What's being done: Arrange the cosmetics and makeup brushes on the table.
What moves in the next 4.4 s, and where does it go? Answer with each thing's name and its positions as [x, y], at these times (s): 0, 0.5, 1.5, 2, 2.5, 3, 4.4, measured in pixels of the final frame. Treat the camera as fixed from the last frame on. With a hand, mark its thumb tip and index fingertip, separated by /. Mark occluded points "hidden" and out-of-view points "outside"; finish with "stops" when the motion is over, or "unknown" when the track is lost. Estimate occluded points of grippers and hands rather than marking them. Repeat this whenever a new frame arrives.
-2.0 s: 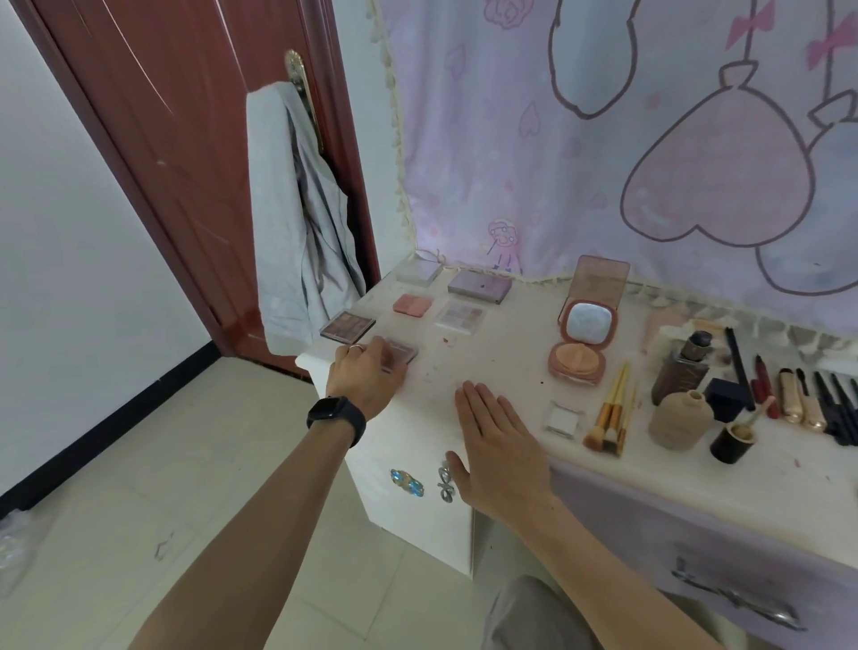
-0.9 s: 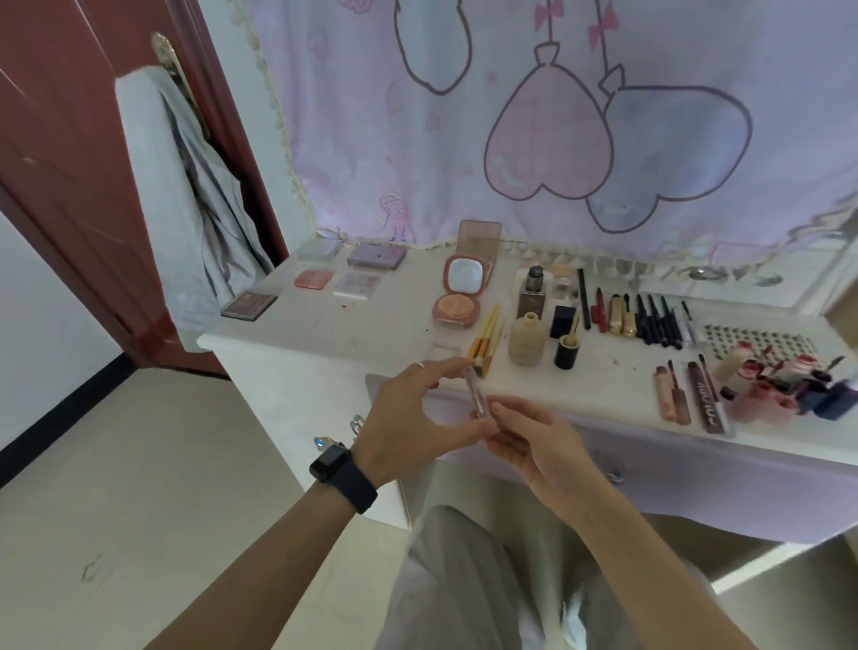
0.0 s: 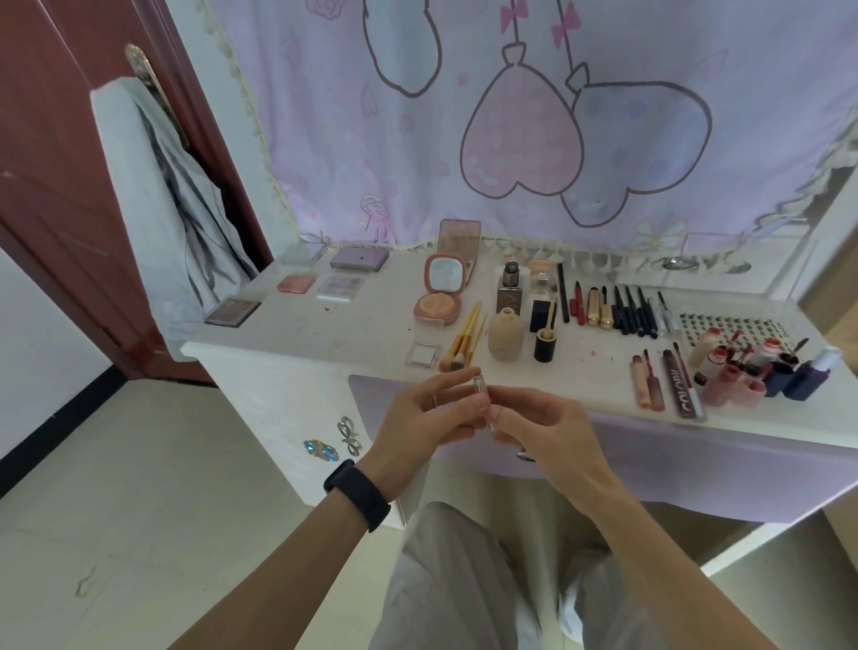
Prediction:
small red-brown four-pan eyeshadow palette: [481, 398] [469, 398] [463, 399] [452, 412] [433, 419] [401, 405] [408, 269]
left hand: [485, 398]/[485, 369] [472, 393]/[473, 377] [451, 387]/[461, 371] [431, 401]/[447, 381] [454, 436]/[440, 377] [427, 421]/[409, 370] [423, 262]/[398, 264]
right hand: [492, 410]/[483, 385] [477, 397]/[470, 390] [501, 372]/[481, 379] [502, 366]/[474, 375] [471, 387]/[446, 396] [464, 386]/[450, 388] [340, 376]/[346, 343]

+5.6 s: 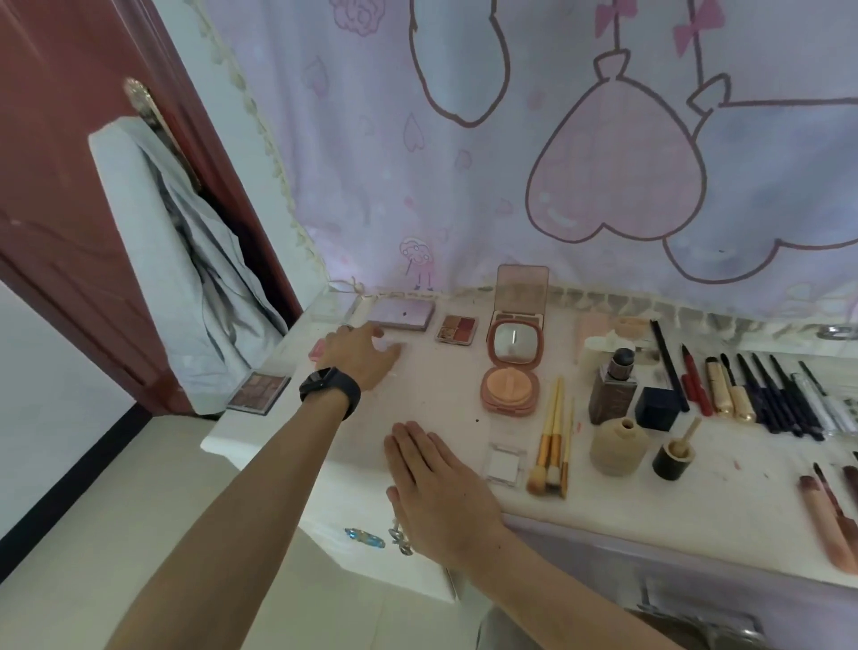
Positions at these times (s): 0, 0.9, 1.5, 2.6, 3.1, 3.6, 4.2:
white nine-pan eyeshadow palette: hidden [364, 378] [603, 565] outside outside outside outside
left hand: [400, 342]/[380, 335] [372, 388]/[364, 376] [597, 625]/[579, 518] outside outside/[713, 602] [717, 617]/[711, 601] [669, 630]/[672, 592]
right hand: [397, 487]/[401, 437] [394, 491]/[393, 449] [681, 574]/[634, 542] outside outside outside outside

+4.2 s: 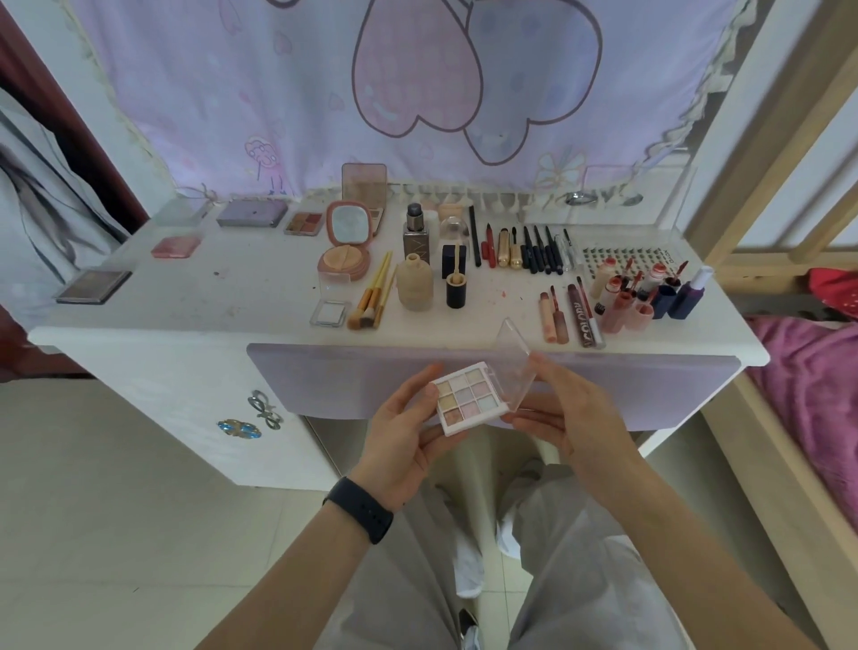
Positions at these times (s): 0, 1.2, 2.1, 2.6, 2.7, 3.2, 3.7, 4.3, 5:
white nine-pan eyeshadow palette: [469, 398] [304, 353] [277, 290] [272, 290] [272, 291] stops
black palette with brown eyeshadows: [92, 285] [92, 285] [92, 285] [92, 285] [92, 285] [92, 285] [92, 285] [92, 285] [57, 297]
left hand: [432, 389]/[442, 371] [335, 375]/[302, 311] [300, 288]/[257, 286] [290, 295]/[249, 281] [291, 296]/[248, 281] [289, 305]/[245, 279] [226, 328]/[206, 297] [107, 303]/[66, 284] [69, 302]/[48, 295]
right hand: [525, 352]/[505, 367] [398, 354]/[399, 345] [438, 345]/[446, 330] [439, 345]/[447, 328] [439, 345]/[447, 328] [440, 350]/[448, 332] [371, 384]/[366, 365] [161, 350]/[132, 302] [158, 353]/[138, 308]

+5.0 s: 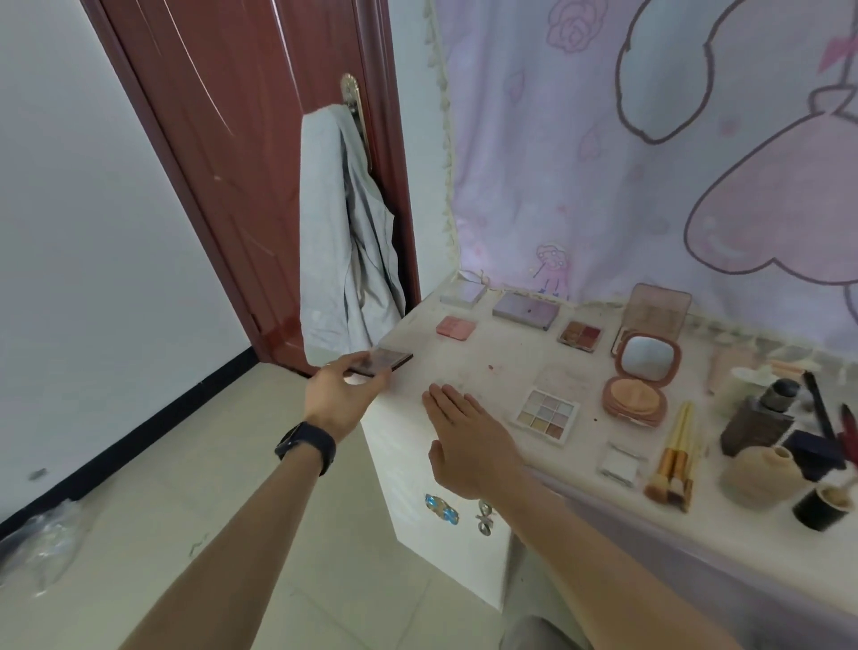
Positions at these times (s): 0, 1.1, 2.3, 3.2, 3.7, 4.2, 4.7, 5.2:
black palette with brown eyeshadows: [379, 362] outside outside outside [478, 444] [469, 393] [468, 384] [467, 386]
left hand: [388, 371]/[371, 356] outside/[854, 583] outside/[838, 610] outside/[751, 585] [507, 446]/[471, 409] [485, 389]/[462, 389] [486, 387]/[452, 356] [490, 390]/[457, 377]
right hand: [434, 436]/[428, 387] outside outside outside/[781, 639] [588, 570]/[583, 521] [546, 526]/[537, 466] [540, 517]/[535, 461] [539, 516]/[534, 463]

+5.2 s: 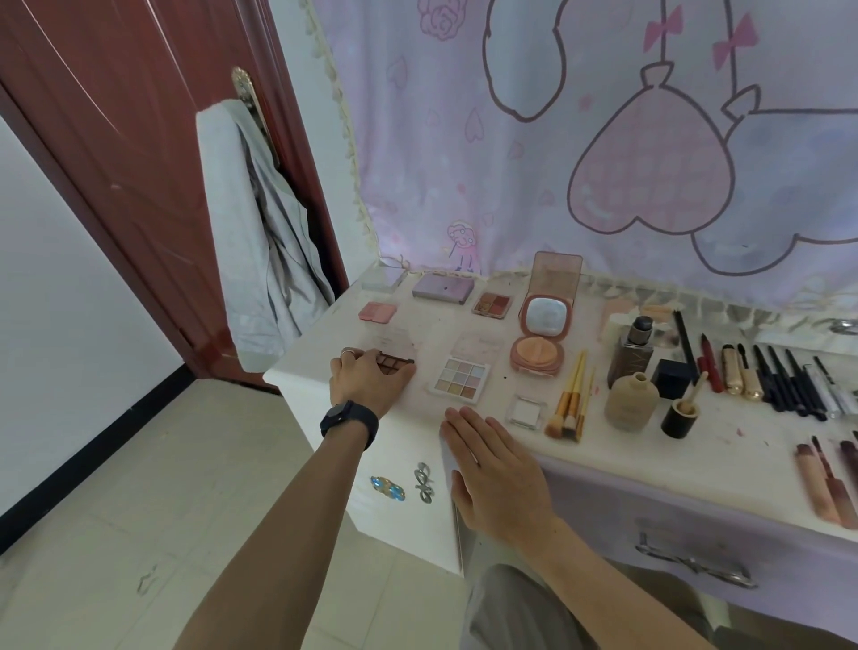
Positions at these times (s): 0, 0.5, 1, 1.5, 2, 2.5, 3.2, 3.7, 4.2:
small pink blush compact: [377, 312] [377, 312] [377, 312] [377, 312] [378, 310] [353, 316] [491, 440] [779, 579] [787, 620]
left hand: [409, 364]/[379, 358] [410, 363]/[370, 348] [409, 358]/[379, 338] [343, 352]/[334, 336] [371, 310]/[368, 297] [366, 313]/[355, 315] [504, 455]/[489, 420] outside/[775, 531] outside/[807, 572]
right hand: [459, 469]/[452, 423] [462, 471]/[451, 424] [461, 469]/[450, 423] [450, 475]/[436, 427] [416, 463]/[406, 425] [416, 455]/[396, 414] [538, 462]/[519, 454] [821, 609]/[771, 573] outside/[774, 617]

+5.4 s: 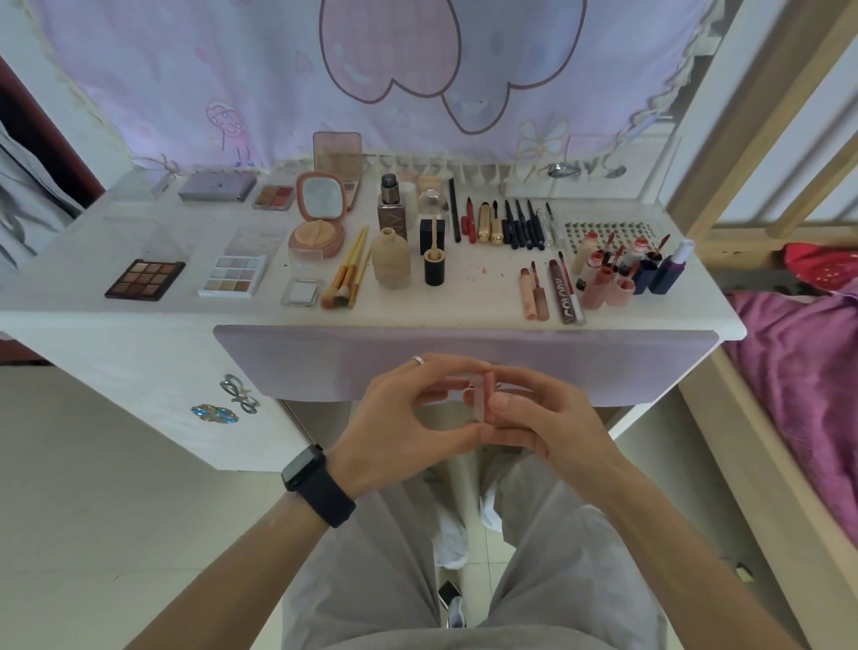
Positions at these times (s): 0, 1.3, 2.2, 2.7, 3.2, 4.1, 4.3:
small pink blush compact: [487, 398] [438, 399] [397, 384] [212, 351] [9, 266] [55, 267] [55, 271]
left hand: [488, 423]/[487, 363] [421, 403]/[428, 362] [423, 399]/[422, 345] [248, 360]/[235, 319] [37, 265]/[35, 289] [62, 254]/[39, 252] [59, 254]/[22, 247]
right hand: [484, 394]/[476, 371] [471, 381]/[458, 384] [446, 369]/[430, 377] [308, 346]/[305, 355] [214, 383]/[193, 338] [226, 370]/[183, 322] [228, 374]/[187, 325]

